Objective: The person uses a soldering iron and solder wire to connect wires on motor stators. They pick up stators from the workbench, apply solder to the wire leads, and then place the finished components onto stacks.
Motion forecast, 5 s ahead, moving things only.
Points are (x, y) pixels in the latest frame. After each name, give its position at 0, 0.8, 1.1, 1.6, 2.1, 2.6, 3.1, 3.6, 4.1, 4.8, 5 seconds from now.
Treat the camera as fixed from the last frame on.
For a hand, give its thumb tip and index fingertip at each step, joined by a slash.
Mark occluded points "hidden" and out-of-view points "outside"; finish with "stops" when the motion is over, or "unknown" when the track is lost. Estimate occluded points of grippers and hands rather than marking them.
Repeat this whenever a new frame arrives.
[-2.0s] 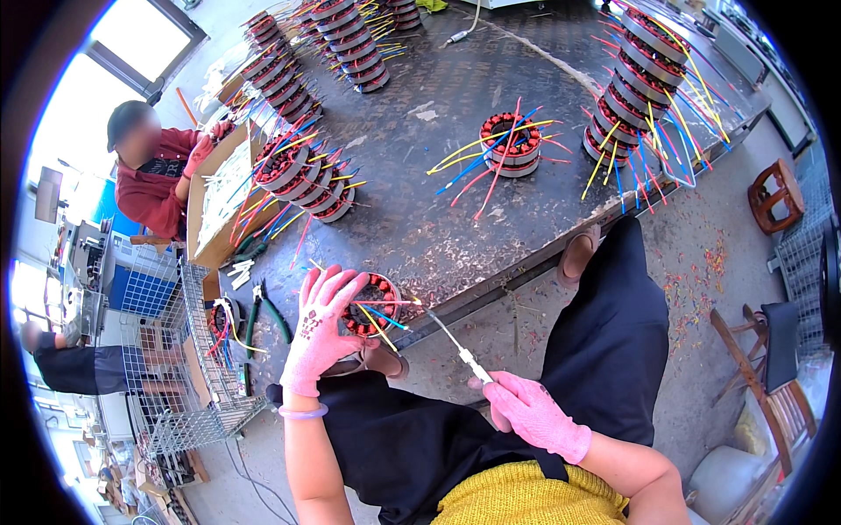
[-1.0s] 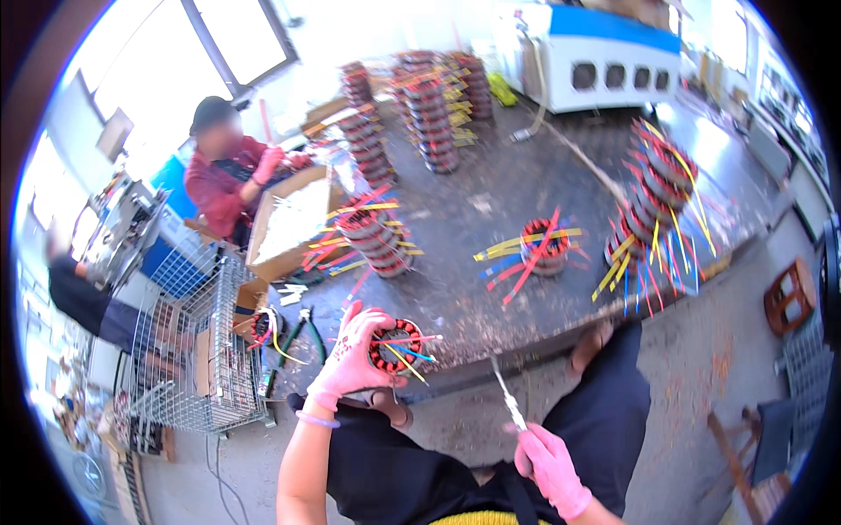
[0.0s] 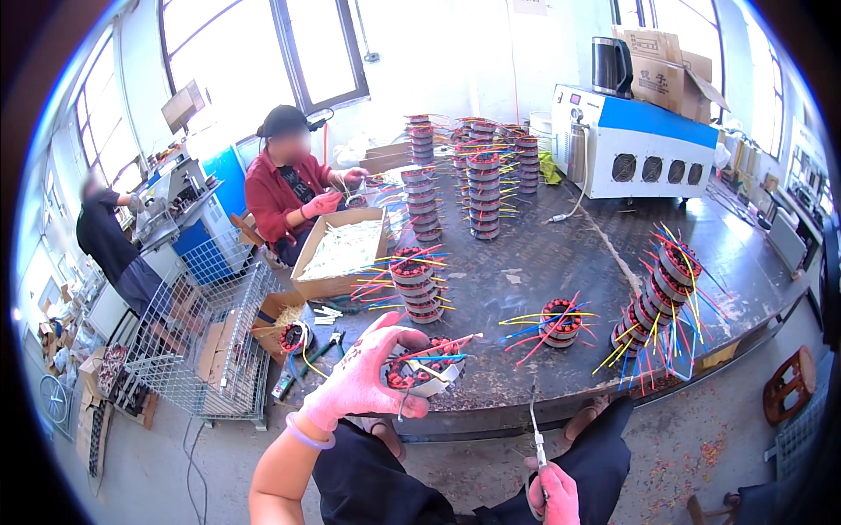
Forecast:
white-handled soldering torch: (540, 449) (506, 458) (506, 453) (499, 456) (489, 459) stops
red-wound stator with colored leads: (423, 369) (424, 388) (424, 389) (425, 391) (424, 386) (425, 377) stops
left hand: (426, 423)/(422, 341) (426, 415)/(424, 369) (424, 416)/(423, 374) (421, 420)/(431, 373) (419, 406)/(429, 368) (416, 390)/(423, 363) stops
right hand: (546, 467)/(524, 467) (511, 478)/(495, 474) (509, 475)/(495, 470) (504, 478)/(491, 473) (497, 483)/(479, 480) stops

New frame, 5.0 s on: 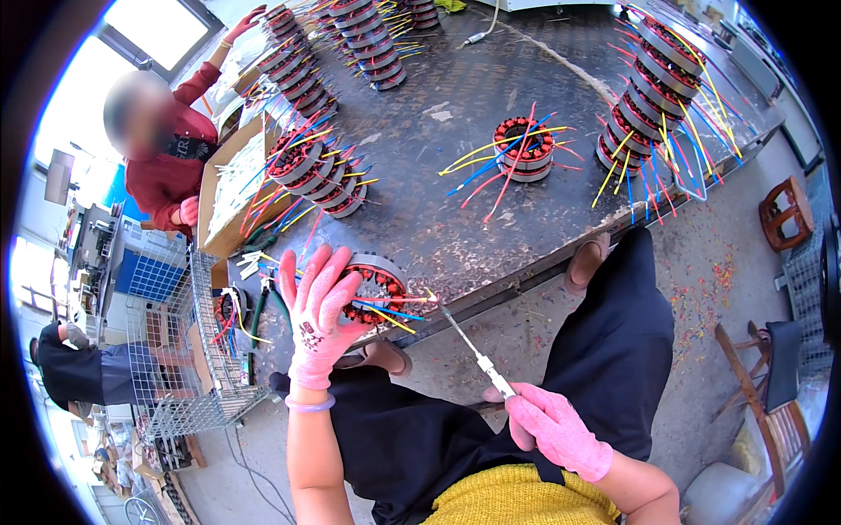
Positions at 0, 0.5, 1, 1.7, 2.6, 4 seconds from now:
white-handled soldering torch: (489, 367) (488, 368) (487, 368) (523, 353) (484, 376) (480, 375)
red-wound stator with colored leads: (372, 289) (371, 289) (370, 290) (365, 305) (348, 288) (349, 289)
left hand: (371, 307)/(353, 277) (370, 309)/(354, 277) (369, 307)/(351, 279) (387, 331)/(336, 284) (367, 309)/(325, 267) (371, 310)/(327, 268)
right hand: (512, 401)/(488, 400) (511, 401)/(487, 400) (511, 401)/(487, 399) (539, 383)/(521, 388) (507, 411)/(485, 404) (505, 409)/(481, 403)

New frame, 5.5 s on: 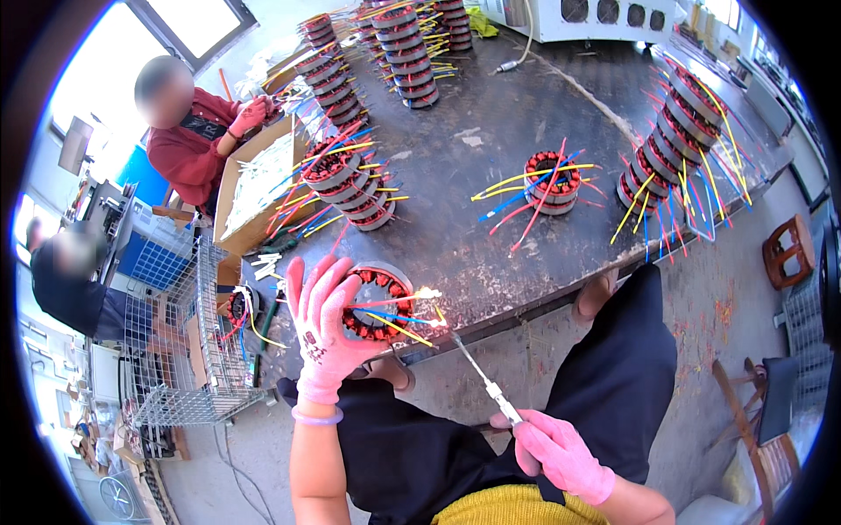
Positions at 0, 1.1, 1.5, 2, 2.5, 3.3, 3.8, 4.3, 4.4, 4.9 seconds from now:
white-handled soldering torch: (497, 395) (544, 313) (555, 308) (551, 311) (554, 310) (565, 309) (572, 303) (574, 294) (574, 290) (558, 303)
red-wound stator with colored leads: (377, 302) (289, 170) (316, 146) (316, 150) (317, 149) (329, 140) (321, 149) stops
red-wound stator with colored leads: (552, 176) (552, 176) (552, 176) (552, 176) (552, 176) (552, 176) (552, 176) (537, 179) (535, 177) (427, 274)
left hand: (393, 326)/(355, 282) (318, 194)/(275, 153) (342, 166)/(307, 135) (338, 171)/(304, 141) (330, 172)/(307, 138) (310, 173)/(300, 130) (502, 237)/(484, 184) (537, 204)/(511, 148) (535, 200)/(510, 147) (428, 305)/(401, 235)
right hand: (521, 430)/(496, 423) (559, 337)/(533, 335) (570, 337)/(542, 331) (565, 339)/(538, 335) (569, 338)/(540, 334) (578, 337)/(550, 330) (585, 335)/(552, 323) (586, 325)/(554, 305) (585, 323)/(553, 304) (567, 336)/(538, 323)

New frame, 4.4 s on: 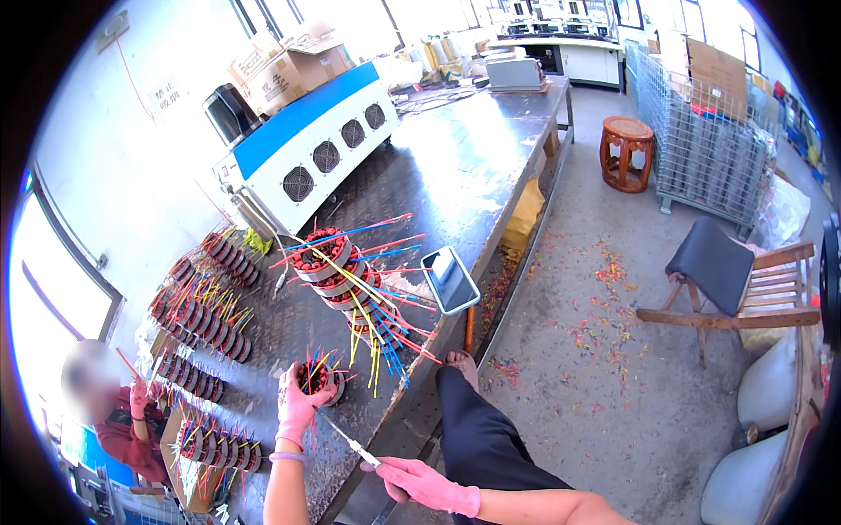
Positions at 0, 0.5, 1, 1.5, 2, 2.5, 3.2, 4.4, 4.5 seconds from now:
white-handled soldering torch: (360, 450) (356, 465) (383, 506) (386, 518) (390, 514) (390, 511) (397, 521) outside outside
red-wound stator with colored leads: (315, 379) (289, 484) (296, 509) stops
left hand: (330, 392)/(295, 365) (312, 499)/(269, 466) (322, 522)/(284, 489) (320, 524)/(279, 492) (321, 520)/(283, 485) (329, 523)/(289, 485) (326, 517)/(281, 482) outside/(278, 493) outside/(278, 493)
right hand: (379, 467)/(358, 464) (373, 482)/(358, 482) (396, 524)/(394, 521) outside outside outside/(406, 524) outside outside outside

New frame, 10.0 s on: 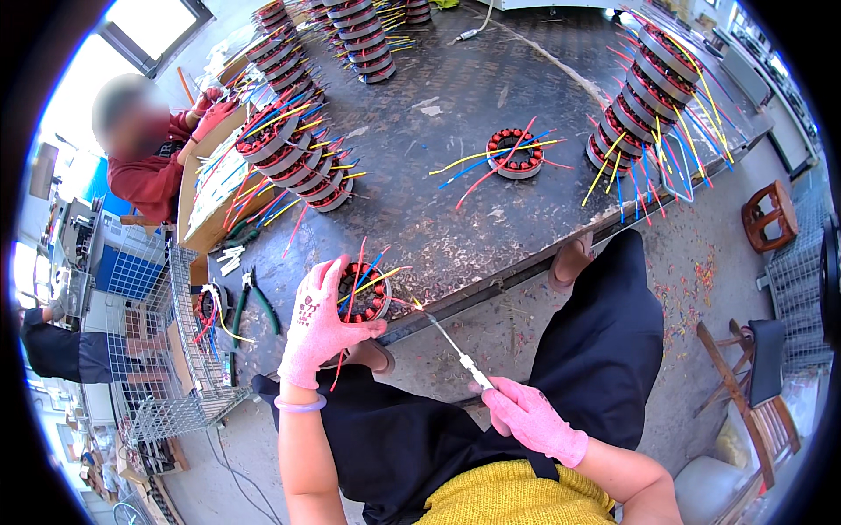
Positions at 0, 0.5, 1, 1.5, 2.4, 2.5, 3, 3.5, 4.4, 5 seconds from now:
white-handled soldering torch: (470, 366) (469, 366) (471, 366) (468, 367) (468, 370) (469, 369) (468, 370) (489, 357) (502, 345) (505, 343)
red-wound stator with colored leads: hidden (360, 294) (360, 293) (359, 294) (359, 292) (359, 292) (359, 292) (344, 287) (364, 305) (344, 309)
right hand: (487, 394)/(471, 391) (486, 394)/(470, 391) (488, 393)/(470, 390) (485, 394)/(469, 393) (485, 396)/(469, 395) (485, 397)/(469, 395) (484, 398)/(468, 394) (505, 388)/(486, 380) (518, 372)/(499, 370) (519, 370)/(501, 366)

